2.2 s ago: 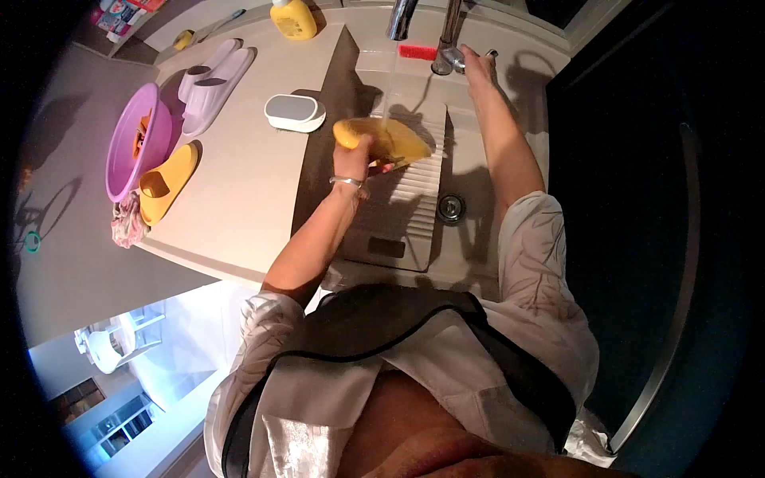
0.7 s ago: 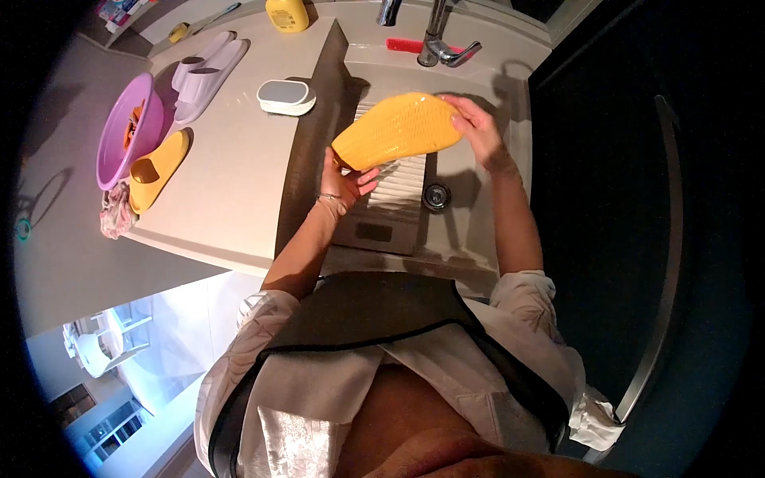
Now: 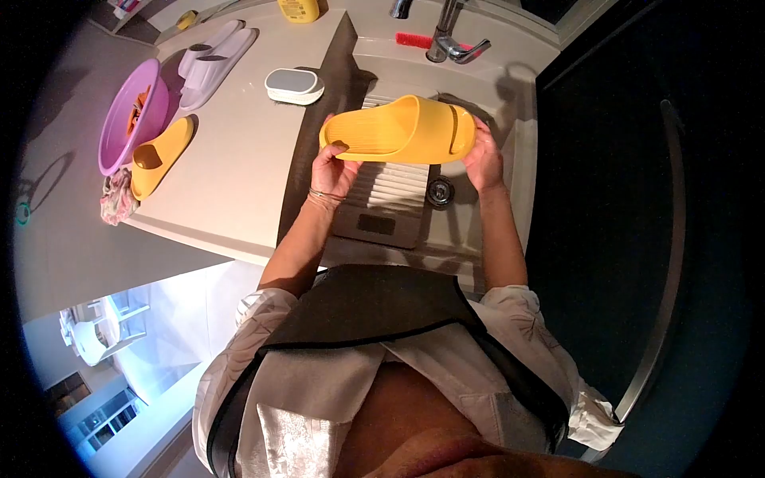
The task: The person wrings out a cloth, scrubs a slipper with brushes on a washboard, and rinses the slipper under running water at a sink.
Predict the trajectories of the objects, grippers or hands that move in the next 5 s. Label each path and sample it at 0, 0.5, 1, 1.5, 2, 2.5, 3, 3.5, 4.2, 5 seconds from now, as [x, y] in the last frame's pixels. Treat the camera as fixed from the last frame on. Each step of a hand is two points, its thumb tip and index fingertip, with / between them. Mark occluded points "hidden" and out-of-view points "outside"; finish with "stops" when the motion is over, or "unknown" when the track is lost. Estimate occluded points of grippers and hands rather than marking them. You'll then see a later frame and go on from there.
yellow slipper: [398, 133] [400, 151] [384, 169] [378, 143] [383, 139] [382, 136] [380, 133] [374, 143] [353, 197] [347, 194]
long pink scrub brush: [424, 42] [424, 42] [424, 42] [424, 42] [424, 42] [424, 42] [435, 39] [352, 50] [379, 222] [388, 201]
left hand: [344, 145]/[338, 115] [368, 148]/[369, 137] [407, 159]/[412, 142] [384, 167]/[384, 157] [389, 167]/[387, 160] unknown
right hand: [476, 130]/[468, 115] [445, 117]/[443, 108] [395, 122]/[391, 115] [459, 57]/[466, 52] [470, 41]/[469, 36] [474, 42]/[478, 41] [419, 17]/[417, 24] [347, 40]/[352, 38] [358, 226]/[356, 208] [360, 241]/[374, 208]

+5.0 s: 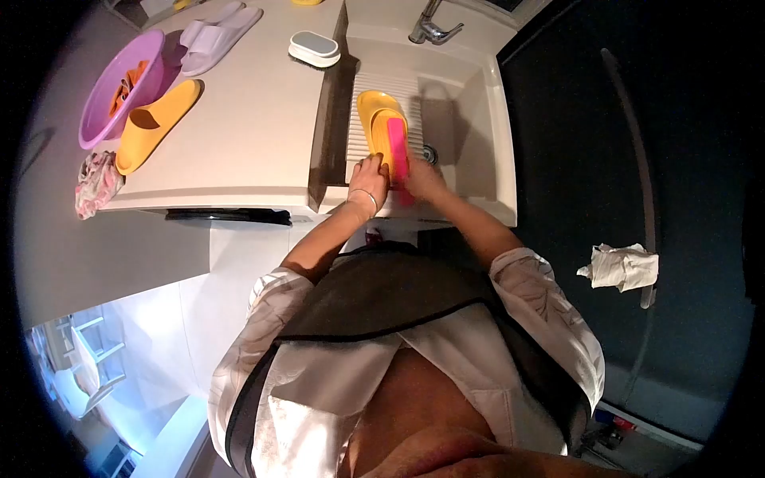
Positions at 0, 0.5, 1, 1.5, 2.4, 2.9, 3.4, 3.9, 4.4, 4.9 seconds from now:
yellow slipper: [382, 131] [385, 129] [380, 124] [378, 129] [377, 122] [384, 123] [390, 128] [373, 163] [377, 158] [408, 119]
long pink scrub brush: [399, 155] [400, 137] [386, 126] [390, 118] [391, 121] [381, 120] [388, 127] [394, 144] [433, 175] [462, 137]
left hand: [384, 178]/[384, 163] [402, 195]/[394, 165] [397, 198]/[399, 169] [398, 199]/[396, 168] [395, 199]/[395, 169] [394, 193]/[401, 169] [402, 204]/[404, 174] [400, 244]/[398, 209] [385, 207]/[374, 193] [413, 150]/[402, 153]
right hand: [400, 173]/[408, 142] [409, 151]/[412, 125] [388, 144]/[385, 133] [392, 137]/[391, 125] [394, 139]/[393, 120] [385, 130]/[381, 112] [396, 147]/[392, 128] [379, 181]/[376, 157] [440, 206]/[439, 182] [461, 148]/[474, 135]

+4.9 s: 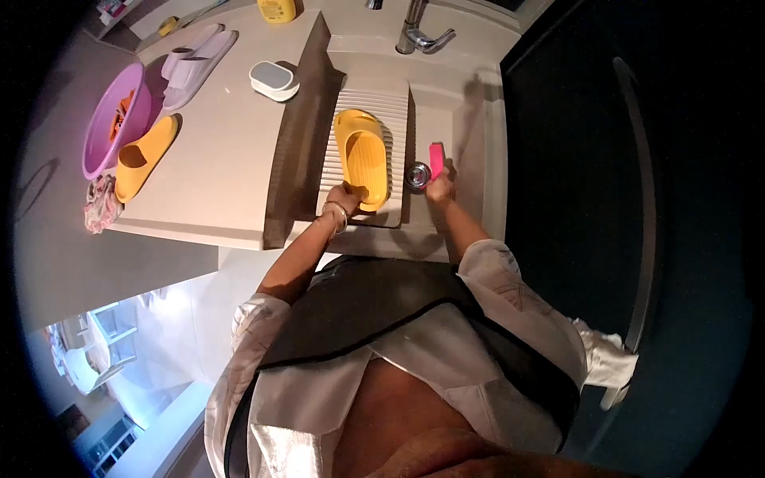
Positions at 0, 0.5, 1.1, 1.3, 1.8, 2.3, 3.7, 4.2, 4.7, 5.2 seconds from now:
yellow slipper: [362, 157] [377, 84] [406, 42] [411, 54] [412, 66] [384, 60] [397, 62] [404, 41] [408, 50] [366, 90]
long pink scrub brush: [436, 163] [427, 191] stops
left hand: [362, 190]/[355, 191] [354, 85]/[356, 98] outside/[377, 8] [388, 0]/[390, 17] [381, 15]/[386, 26] [359, 5]/[363, 24] [384, 24]/[371, 40] [382, 45]/[385, 26] [384, 36]/[401, 26] [358, 82]/[373, 69]
right hand: [429, 178]/[445, 164] [442, 107]/[448, 102] [459, 22]/[459, 24] [460, 24]/[460, 26] [461, 25]/[460, 27] [460, 27]/[459, 28] [459, 30]/[457, 31] [453, 23]/[451, 27] [449, 27]/[450, 29] [449, 31]/[447, 36]

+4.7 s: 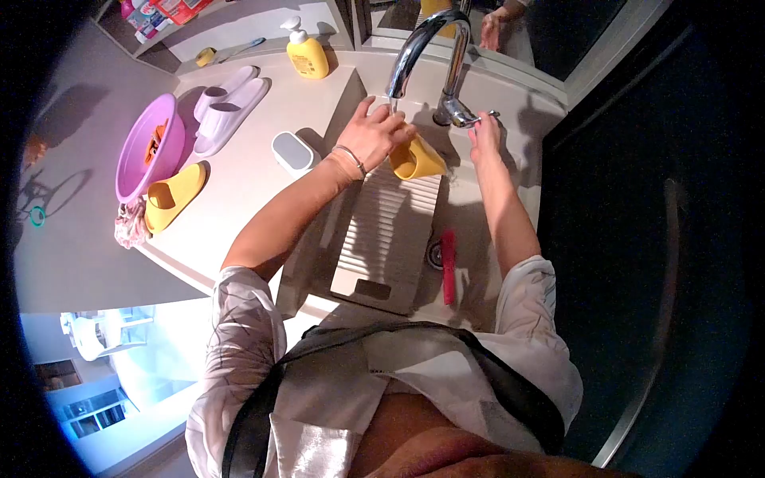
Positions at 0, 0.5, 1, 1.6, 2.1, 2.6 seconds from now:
yellow slipper: [415, 158] [355, 222] [344, 248] [411, 294] [436, 346] [452, 343]
chrome faucet lever: [483, 118] [476, 124] [455, 130] stops
left hand: [390, 140]/[410, 127] [347, 213]/[363, 199] [335, 247]/[351, 235] [261, 335]/[272, 325] [265, 343]/[279, 335] [268, 345]/[280, 333]
right hand: [476, 111]/[480, 109] [473, 119]/[474, 119] [359, 253]/[361, 225] [415, 301]/[436, 296] [425, 362]/[439, 353] [444, 366]/[456, 359]

